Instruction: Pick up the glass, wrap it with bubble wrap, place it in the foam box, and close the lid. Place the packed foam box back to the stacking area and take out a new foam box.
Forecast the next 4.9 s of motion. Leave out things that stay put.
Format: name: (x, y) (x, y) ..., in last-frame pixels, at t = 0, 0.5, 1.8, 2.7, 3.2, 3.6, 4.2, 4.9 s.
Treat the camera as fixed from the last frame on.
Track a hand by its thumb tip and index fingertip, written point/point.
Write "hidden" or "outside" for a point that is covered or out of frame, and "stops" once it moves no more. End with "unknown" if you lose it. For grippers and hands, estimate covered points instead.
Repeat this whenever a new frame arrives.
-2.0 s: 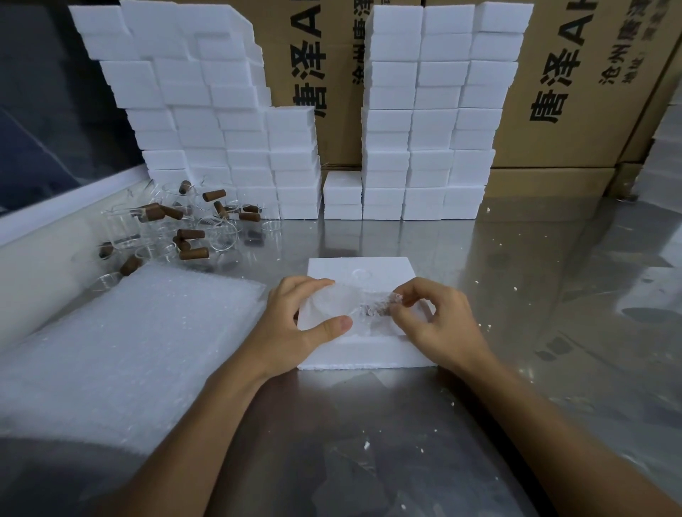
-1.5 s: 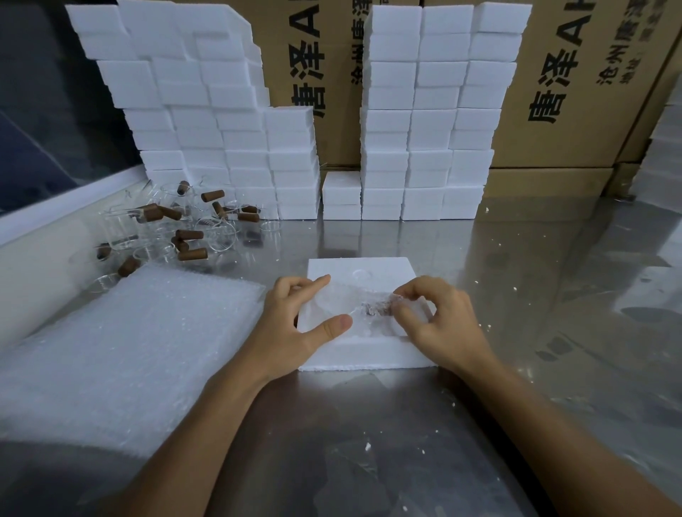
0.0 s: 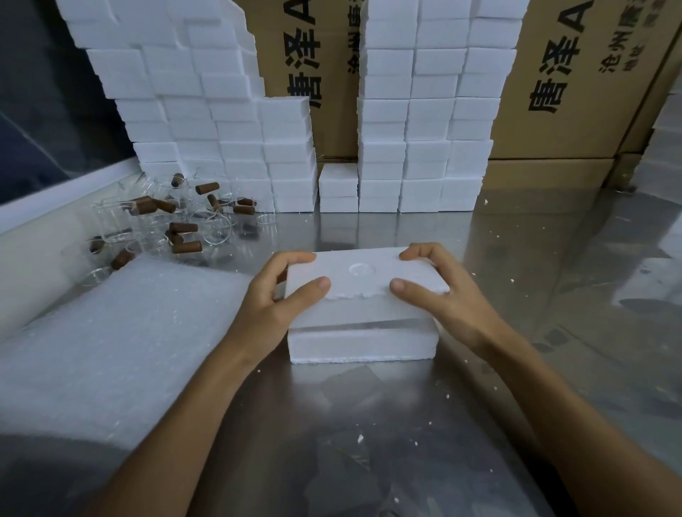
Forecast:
white foam box lid: (363, 282) (366, 293) (365, 295) (367, 271) (318, 264) (316, 267) (330, 214) (317, 156)
white foam box base: (363, 343) (362, 347) (363, 350) (356, 314) (297, 305) (320, 337) (328, 268) (313, 203)
left hand: (326, 282)/(322, 260) (334, 329)/(326, 267) (325, 346)/(318, 275) (350, 288)/(280, 257) (327, 260)/(296, 265) (298, 245)/(309, 269) (300, 276)/(308, 285) (323, 287)/(320, 296)
right hand: (394, 283)/(400, 262) (395, 341)/(404, 268) (396, 341)/(399, 269) (386, 320)/(408, 259) (325, 334)/(363, 267) (335, 341)/(333, 264) (353, 282)/(337, 223) (336, 207)/(322, 169)

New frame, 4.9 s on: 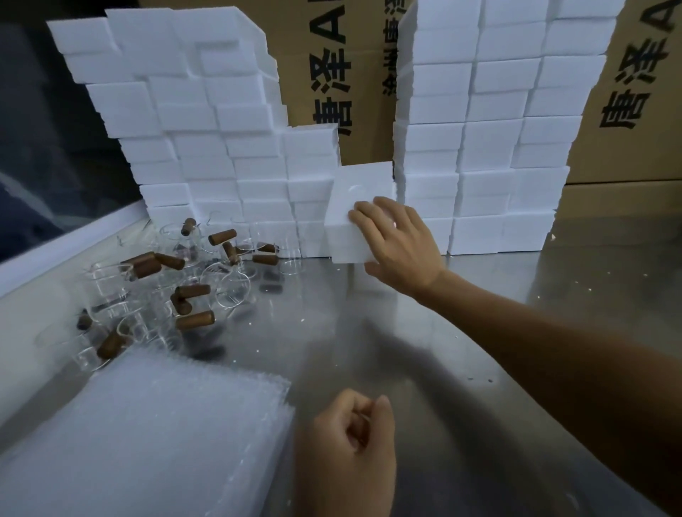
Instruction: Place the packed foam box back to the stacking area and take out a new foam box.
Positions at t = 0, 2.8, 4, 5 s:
white foam box lid: (358, 198) hidden (378, 183) (378, 183)
white foam box base: (350, 253) (376, 209) stops
white foam box lid: (310, 141) hidden (455, 450) (442, 472)
white foam box base: (312, 167) hidden (419, 440) (382, 499)

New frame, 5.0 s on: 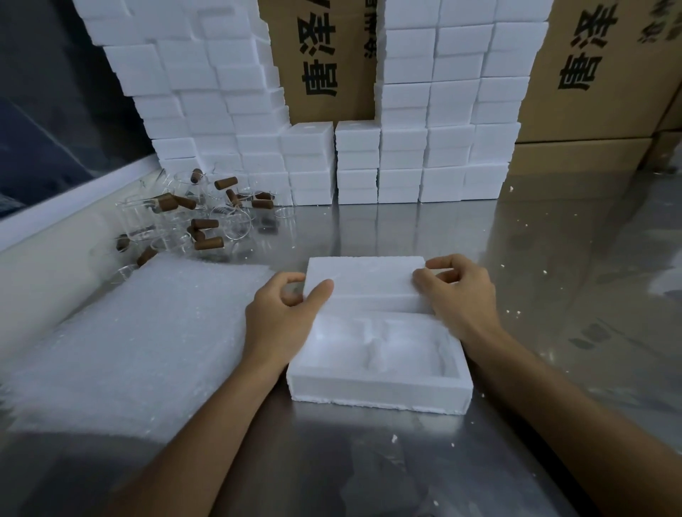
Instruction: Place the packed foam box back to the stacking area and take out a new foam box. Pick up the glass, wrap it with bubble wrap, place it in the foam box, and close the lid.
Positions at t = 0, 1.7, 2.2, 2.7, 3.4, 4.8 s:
white foam box lid: (365, 281) (324, 273) stops
glass cup with wooden handle: (188, 244) (173, 233) (271, 222) (373, 314) (354, 277) (397, 253)
clear bubble wrap sheet: (139, 341) (139, 341) (139, 341) (139, 341) (139, 341) (284, 270)
right hand: (420, 274)/(423, 267) (179, 250)/(179, 244) (276, 198)/(293, 227) (370, 264)/(392, 297) (366, 305)/(358, 253) (384, 285)/(418, 269)

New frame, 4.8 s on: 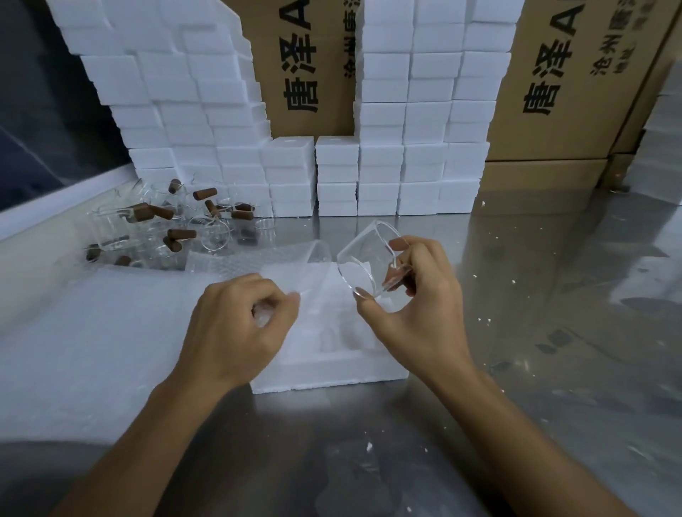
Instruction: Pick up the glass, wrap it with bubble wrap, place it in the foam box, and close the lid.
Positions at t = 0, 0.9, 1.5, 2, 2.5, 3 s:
glass cup with wooden handle: (372, 262) (371, 248) (364, 245) (330, 282) (341, 273) (355, 289)
clear bubble wrap sheet: (261, 279) (244, 285) (219, 219) (274, 230) (296, 232) (369, 251)
left hand: (295, 294)/(284, 320) (226, 279)/(245, 268) (257, 277)/(241, 221) (292, 326)/(319, 246) (276, 306)/(289, 244) (312, 316)/(360, 253)
right hand: (360, 294)/(392, 277) (359, 258)/(371, 276) (384, 231)/(348, 254) (353, 251)/(329, 284) (355, 251)/(334, 285) (360, 265)/(336, 259)

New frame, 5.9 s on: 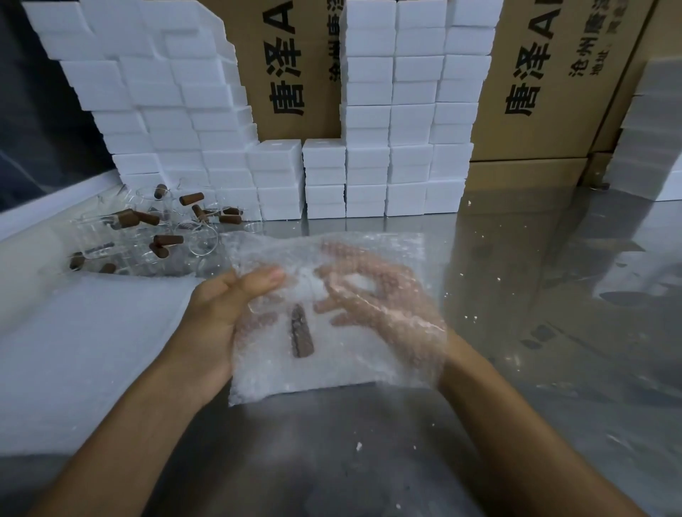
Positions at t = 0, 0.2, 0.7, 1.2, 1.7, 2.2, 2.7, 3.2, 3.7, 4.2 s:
glass cup with wooden handle: (293, 296) (246, 284) (280, 287) (320, 298) (304, 310) (310, 317) (291, 319) (297, 316) (299, 317) (320, 323)
clear bubble wrap sheet: (336, 314) (305, 273) (322, 245) (347, 242) (318, 281) (320, 277) (304, 282) (294, 295) (291, 295) (305, 300)
left hand: (289, 280)/(291, 272) (238, 250)/(258, 244) (258, 254)/(277, 240) (310, 290)/(316, 271) (264, 258)/(285, 254) (291, 266)/(303, 261) (263, 255)/(287, 249) (250, 250)/(290, 240) (241, 246)/(283, 239) (259, 283)/(247, 270)
right hand: (323, 275)/(316, 271) (400, 239)/(392, 243) (320, 273)/(319, 274) (357, 258)/(353, 267) (336, 270)/(341, 294) (344, 275)/(352, 300) (330, 280)/(340, 233) (323, 283)/(321, 282) (338, 268)/(371, 323) (358, 268)/(370, 323)

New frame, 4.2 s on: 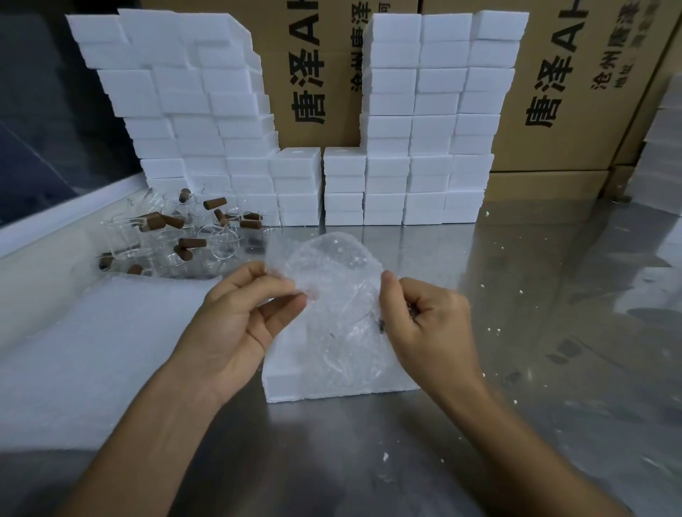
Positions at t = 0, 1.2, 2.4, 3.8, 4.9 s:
glass cup with wooden handle: (350, 330) (360, 332) (346, 316) (347, 304) (347, 311)
clear bubble wrap sheet: (336, 307) (365, 327) (346, 300) (344, 299) (350, 309)
left hand: (291, 289)/(279, 276) (343, 325)/(324, 356) (381, 336)/(350, 303) (305, 277)/(336, 276) (326, 300)/(347, 288)
right hand: (388, 277)/(401, 333) (399, 270)/(401, 323) (358, 286)/(358, 279) (316, 346)/(333, 278) (340, 324)/(331, 287)

